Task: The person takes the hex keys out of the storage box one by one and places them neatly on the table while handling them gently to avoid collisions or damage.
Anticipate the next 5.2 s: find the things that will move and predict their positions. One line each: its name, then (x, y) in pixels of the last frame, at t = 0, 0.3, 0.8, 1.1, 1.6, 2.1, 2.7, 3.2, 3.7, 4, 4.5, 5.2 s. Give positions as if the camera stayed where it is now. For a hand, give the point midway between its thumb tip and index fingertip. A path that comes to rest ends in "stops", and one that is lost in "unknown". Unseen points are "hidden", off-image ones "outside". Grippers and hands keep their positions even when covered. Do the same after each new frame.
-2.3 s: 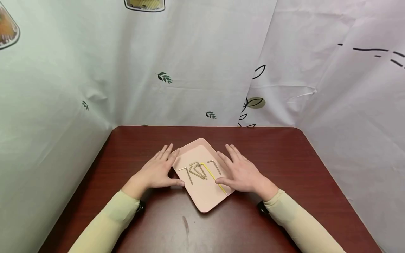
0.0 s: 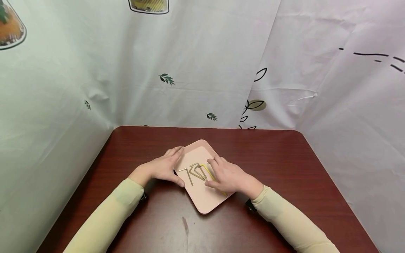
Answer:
right hand: (205, 174) (204, 175) (206, 177) (208, 178) (211, 181) stops

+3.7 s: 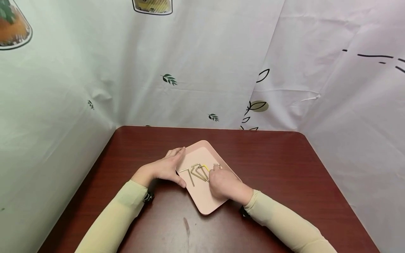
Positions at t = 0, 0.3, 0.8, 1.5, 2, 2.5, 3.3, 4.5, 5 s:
long yellow hex key: (214, 178) (214, 178) (214, 178) (215, 178) (215, 178) (215, 178) (215, 177) (220, 163) (226, 159)
right hand: (212, 183) (212, 184) (213, 185) (213, 183) (213, 183) (213, 182) (213, 179) (219, 167) (224, 164)

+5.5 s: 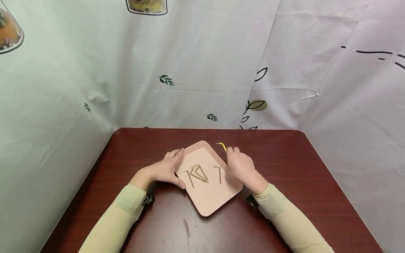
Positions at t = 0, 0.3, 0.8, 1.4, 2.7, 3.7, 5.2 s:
long yellow hex key: (229, 157) (232, 155) (234, 155) (238, 154) (244, 157) stops
right hand: (227, 161) (230, 159) (232, 159) (236, 157) (242, 158) (243, 159) (243, 161)

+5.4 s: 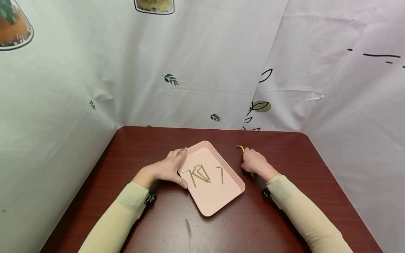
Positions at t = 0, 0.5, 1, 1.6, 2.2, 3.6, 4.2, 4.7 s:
right hand: (245, 162) (245, 163) (245, 163) (244, 161) (239, 156) (223, 163) (220, 168) (219, 174)

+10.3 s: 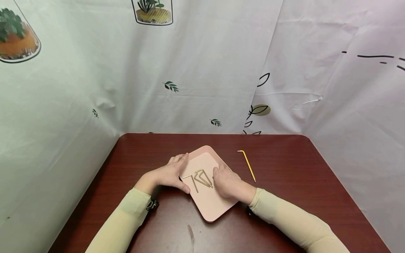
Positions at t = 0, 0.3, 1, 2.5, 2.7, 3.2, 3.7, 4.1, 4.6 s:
small metal hex key: (219, 176) (219, 175) (218, 174) (223, 167) (224, 167) (228, 164) (231, 161) (233, 159) (236, 158)
right hand: (215, 180) (214, 179) (213, 178) (222, 173) (223, 172) (227, 171) (230, 169) (232, 167) (237, 166)

